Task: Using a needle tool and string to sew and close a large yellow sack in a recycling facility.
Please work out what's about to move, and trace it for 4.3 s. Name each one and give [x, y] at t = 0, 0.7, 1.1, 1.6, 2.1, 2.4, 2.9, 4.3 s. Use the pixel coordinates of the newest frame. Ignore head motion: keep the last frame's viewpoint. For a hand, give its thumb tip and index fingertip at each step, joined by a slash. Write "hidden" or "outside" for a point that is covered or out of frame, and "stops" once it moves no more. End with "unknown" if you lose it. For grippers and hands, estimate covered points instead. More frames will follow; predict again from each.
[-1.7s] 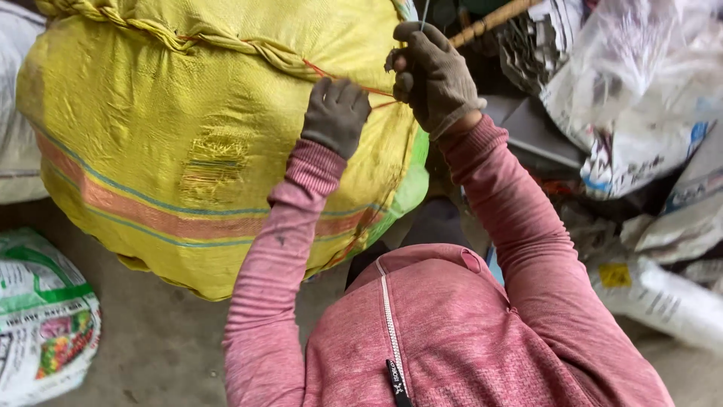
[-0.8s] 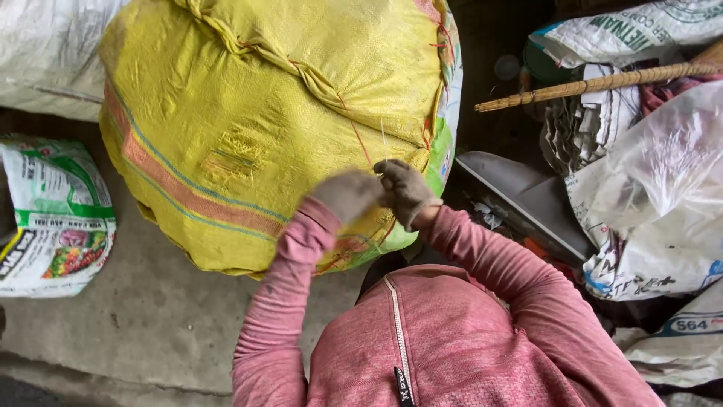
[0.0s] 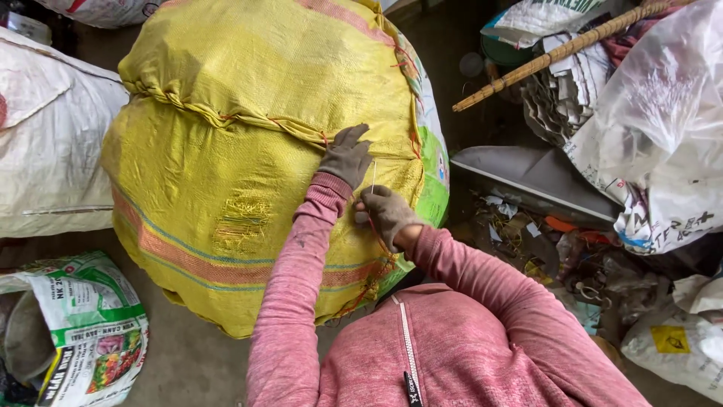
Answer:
long metal sewing needle: [374, 177] [379, 177] [379, 175] hidden hidden hidden hidden [441, 86]
red string: [373, 224] [378, 219] [377, 216] [403, 250] [384, 225] [372, 208] hidden [418, 146]
left hand: [369, 157]/[366, 148] [363, 151]/[370, 140] [364, 154]/[371, 146] [382, 127]/[372, 132] [377, 137]/[362, 141] [381, 100]/[374, 117] [372, 121]/[369, 125] [422, 155]/[419, 157]
right hand: [362, 196]/[359, 193] [370, 190]/[365, 187] [370, 183]/[368, 180] [373, 173]/[369, 174] [374, 168]/[370, 168] [412, 145]/[410, 138] [385, 159]/[378, 162] [429, 110]/[419, 116]

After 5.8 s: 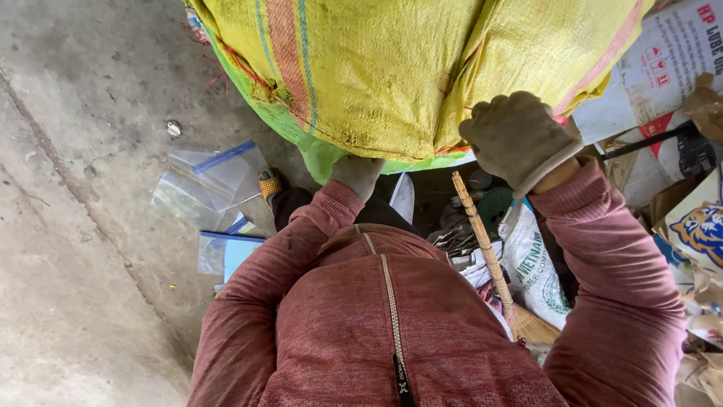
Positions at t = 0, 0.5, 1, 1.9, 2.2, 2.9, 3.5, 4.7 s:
red string: [458, 148] [485, 106] [445, 157] [495, 130] [438, 146] [406, 170] [426, 147] [442, 127]
left hand: [373, 160]/[375, 153] [379, 152]/[380, 146] [378, 155]/[378, 150] [386, 177]/[373, 158] [397, 167]/[385, 165] [388, 172]/[387, 170] [366, 196]/[365, 193] [388, 180]/[385, 163]
right hand: [487, 137]/[495, 129] [424, 143]/[420, 140] [432, 130]/[436, 131] [393, 133]/[388, 137] [447, 120]/[426, 112] [422, 143]/[427, 138] [448, 134]/[458, 116] [450, 120]/[450, 121]

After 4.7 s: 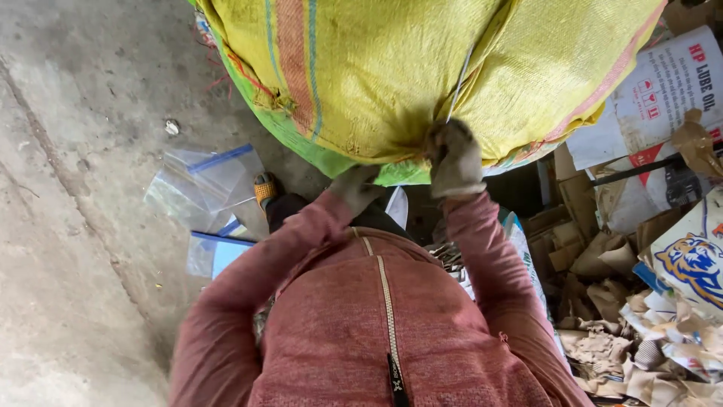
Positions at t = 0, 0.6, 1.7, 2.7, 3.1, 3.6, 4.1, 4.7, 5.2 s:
long metal sewing needle: [461, 81] hidden [455, 188] [434, 171] [405, 142] [374, 148] [325, 129] [376, 147] [380, 149]
red string: [435, 138] [417, 144] [412, 152] [394, 181] [416, 141] hidden hidden [407, 147] [410, 148]
left hand: [379, 188]/[377, 171] [413, 175]/[413, 160] [396, 165]/[399, 152] [385, 192]/[390, 176] [345, 173]/[341, 161] [345, 145]/[348, 129] [349, 155]/[351, 148] [356, 160]/[353, 143] [349, 148]/[356, 135]
right hand: [444, 132]/[443, 132] [440, 177]/[435, 171] [429, 188]/[425, 184] [437, 169]/[428, 166] [426, 163]/[422, 154] [393, 158]/[390, 148] [330, 143]/[335, 133] [404, 164]/[401, 148] [404, 161]/[403, 150]

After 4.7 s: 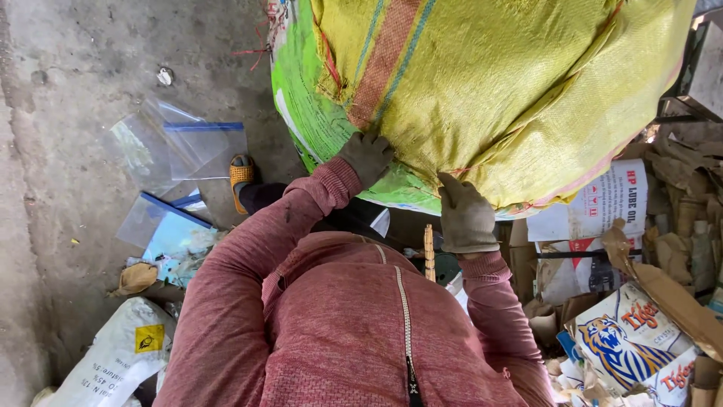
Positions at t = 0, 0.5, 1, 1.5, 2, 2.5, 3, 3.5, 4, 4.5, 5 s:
long metal sewing needle: [420, 165] [419, 168] [433, 166] [432, 153] [430, 140] hidden hidden hidden hidden hidden [353, 188]
red string: [454, 173] [455, 175] [456, 178] [465, 177] [465, 178] [466, 179] [460, 176] [510, 158] [476, 137] [438, 156] [412, 169]
left hand: [385, 172]/[386, 157] [381, 160]/[392, 150] [364, 167]/[347, 150] [375, 172]/[365, 160] [403, 145]/[403, 134] [379, 174]/[381, 163] [385, 163]/[393, 152] [370, 167]/[379, 155] [375, 159]/[385, 149] [379, 176]/[373, 172] [317, 201]/[317, 198]
right hand: [442, 188]/[441, 173] [439, 185]/[437, 176] [439, 186]/[441, 176] [400, 162]/[413, 158] [421, 157]/[424, 157] [407, 162]/[406, 157] [449, 192]/[449, 182] [435, 159]/[431, 154] [406, 160]/[416, 161] [390, 150]/[399, 148] [398, 196]/[393, 179]

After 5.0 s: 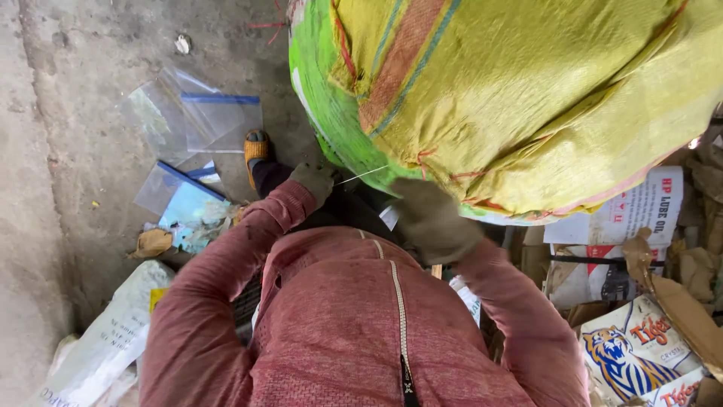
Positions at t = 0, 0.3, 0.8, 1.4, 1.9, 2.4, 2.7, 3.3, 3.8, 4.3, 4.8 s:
long metal sewing needle: [361, 175] [336, 182] [310, 203] [511, 104] [464, 125] [419, 146] hidden hidden hidden [344, 146] [294, 154]
red string: [425, 161] [421, 162] [424, 167] [457, 153] [420, 178] [468, 161] hidden hidden hidden hidden hidden
left hand: [324, 186]/[324, 183] [317, 194]/[309, 191] [282, 215]/[281, 214] [303, 137]/[303, 135] [393, 115]/[390, 111] [367, 128]/[378, 121] [370, 130]/[378, 121] [366, 128]/[378, 114] [355, 121]/[358, 107] [324, 158]/[323, 156] [269, 161]/[269, 159]
right hand: [404, 196]/[400, 176] [356, 169]/[370, 180] [355, 193]/[340, 184] [483, 139]/[479, 141] [447, 190]/[443, 185] [426, 167]/[427, 151] [424, 151]/[426, 147] [402, 129]/[402, 129] [371, 122]/[382, 124] [340, 154]/[342, 133] [315, 151]/[301, 139]

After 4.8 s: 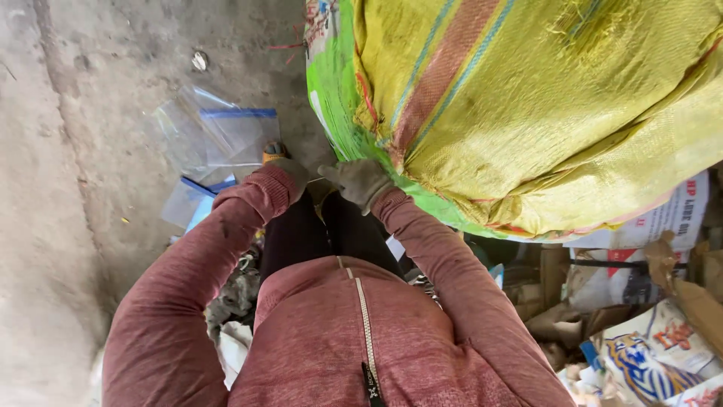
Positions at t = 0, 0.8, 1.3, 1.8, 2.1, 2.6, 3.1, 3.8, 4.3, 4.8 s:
long metal sewing needle: [316, 180] hidden hidden [409, 190] [387, 212] [407, 223] hidden hidden hidden hidden
red string: hidden [429, 177] [406, 173] [387, 170] [384, 162] [380, 165] [411, 146] [417, 174] [408, 167] [381, 154]
left hand: [293, 188]/[292, 186] [397, 181]/[409, 177] [385, 174]/[392, 171] [368, 160]/[383, 155] [373, 153]/[398, 152] [374, 139]/[407, 143] [403, 144]/[432, 149] [408, 142]/[422, 149] [402, 137]/[415, 139] [345, 100]/[350, 97]
right hand: [338, 182]/[325, 171] [452, 164]/[449, 150] [453, 186]/[447, 171] [416, 204]/[420, 191] [392, 205]/[401, 197] [391, 222]/[397, 215] [391, 153]/[407, 155] [405, 167]/[408, 167] [396, 163]/[403, 162] [378, 156]/[387, 154]

